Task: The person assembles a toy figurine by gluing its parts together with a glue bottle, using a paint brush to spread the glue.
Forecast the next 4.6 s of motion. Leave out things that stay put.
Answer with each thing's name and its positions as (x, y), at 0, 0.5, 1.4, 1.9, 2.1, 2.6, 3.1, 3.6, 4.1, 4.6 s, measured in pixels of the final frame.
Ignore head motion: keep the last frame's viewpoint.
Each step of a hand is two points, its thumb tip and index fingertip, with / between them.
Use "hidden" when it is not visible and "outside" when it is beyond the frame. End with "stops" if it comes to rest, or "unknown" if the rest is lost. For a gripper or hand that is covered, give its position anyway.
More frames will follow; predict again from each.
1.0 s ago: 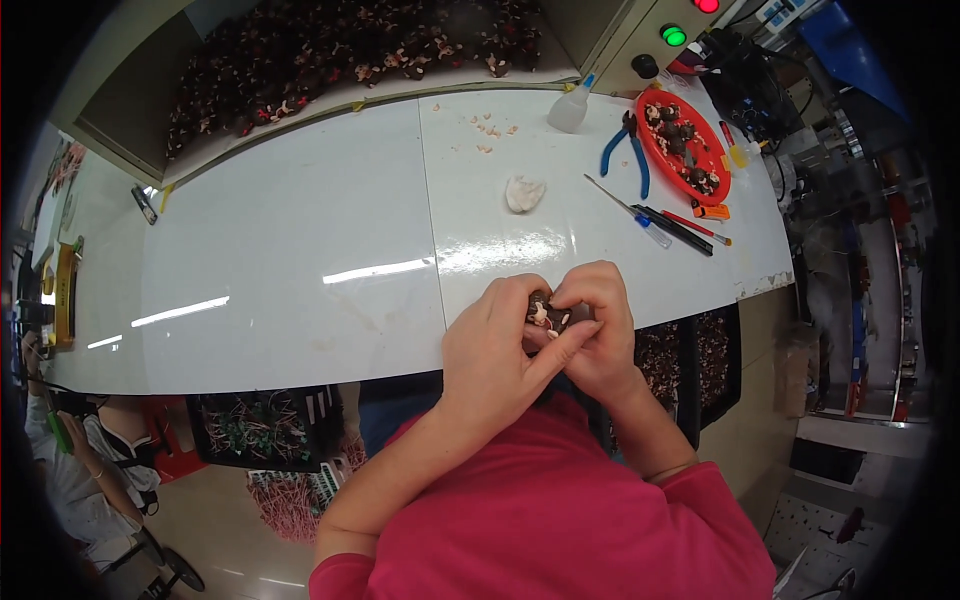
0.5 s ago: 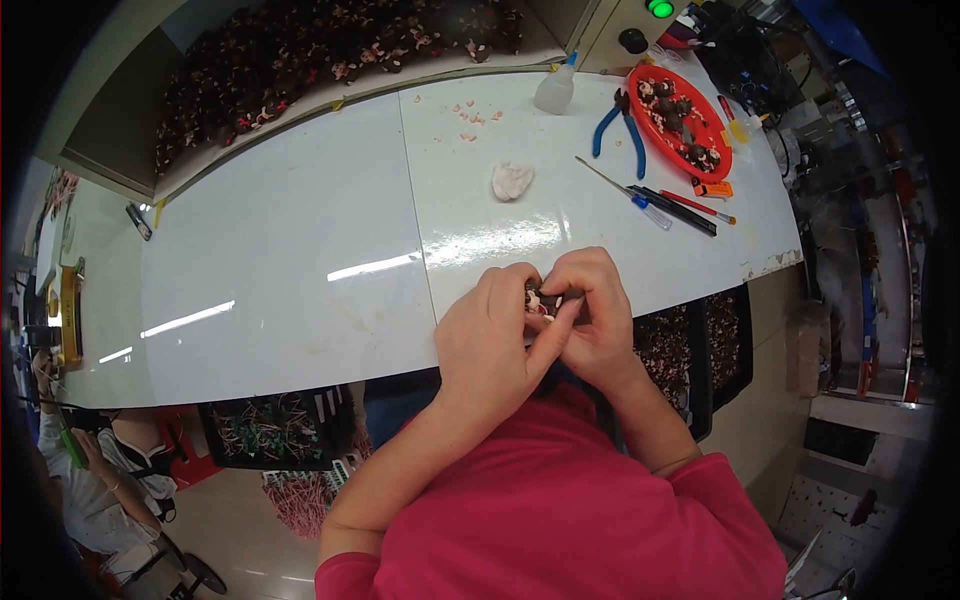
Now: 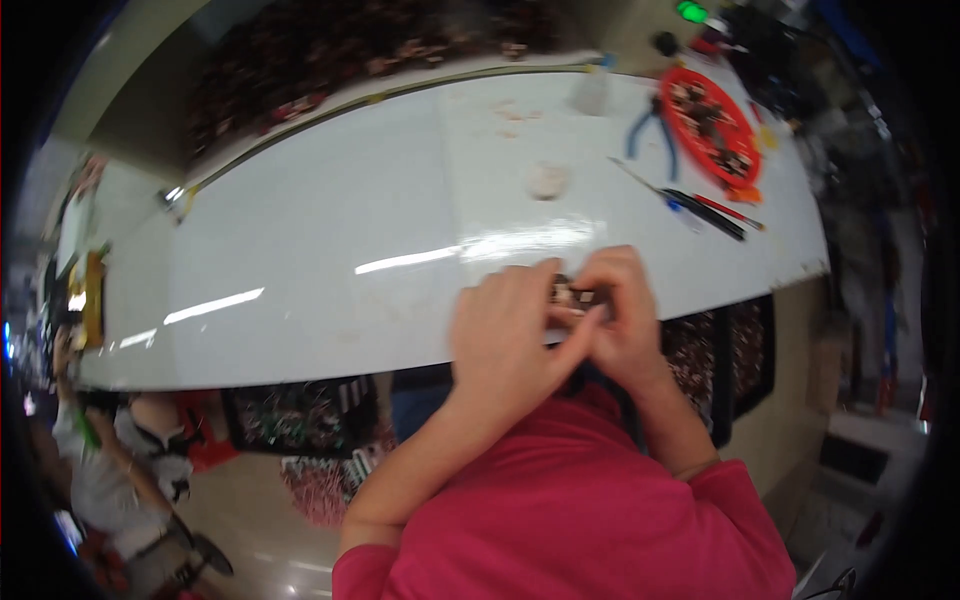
small brown toy figurine with red bow: (574, 297) (579, 287) (596, 292) (594, 292) (586, 307) (576, 304) (596, 288) (568, 299) (567, 288) (575, 295)
left hand: (588, 315)/(558, 272) (581, 313)/(541, 296) (594, 332)/(554, 321) unknown
right hand: (562, 308)/(584, 280) (560, 295)/(590, 275) (587, 292)/(599, 263) (577, 307)/(590, 274) (572, 307)/(588, 278) (568, 318)/(578, 290) (581, 298)/(610, 274) (558, 313)/(583, 285) (570, 307)/(601, 277) (578, 311)/(615, 281)

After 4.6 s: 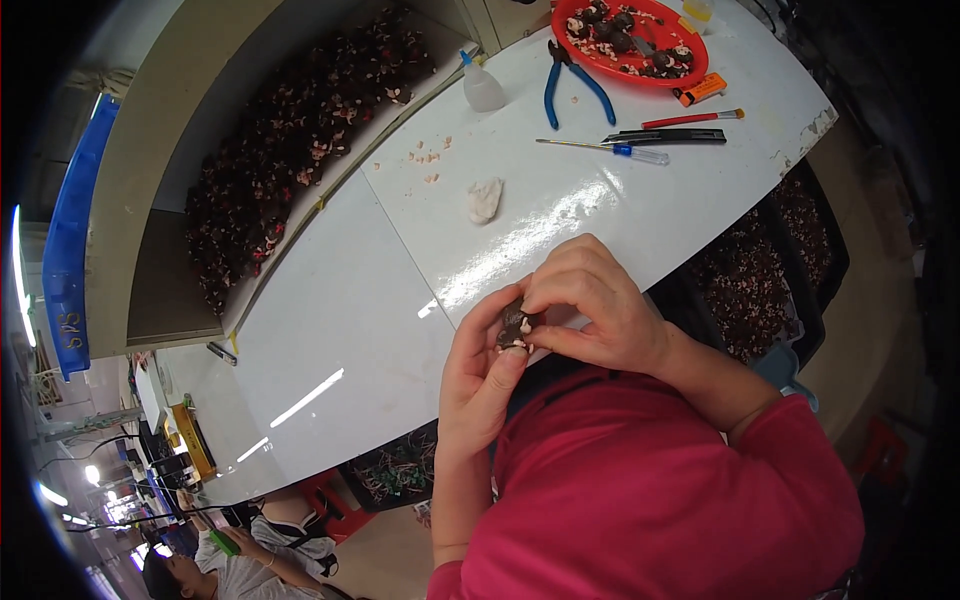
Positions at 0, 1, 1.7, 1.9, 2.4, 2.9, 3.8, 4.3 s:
small brown toy figurine with red bow: (514, 327) (513, 296) (513, 295) (515, 294) (507, 296) (519, 297) (515, 304) (502, 300)
left hand: (516, 347)/(507, 285) (500, 322)/(492, 264) (493, 305)/(501, 272) (494, 305)/(499, 272) (490, 308)/(492, 272) (503, 317)/(495, 278) (485, 315)/(489, 292) (489, 320)/(470, 273)
right hand: (532, 334)/(537, 302) (535, 309)/(536, 271) (533, 295)/(530, 267) (536, 294)/(529, 267) (527, 324)/(511, 271) (536, 322)/(520, 273) (532, 327)/(508, 283) (528, 322)/(503, 286)

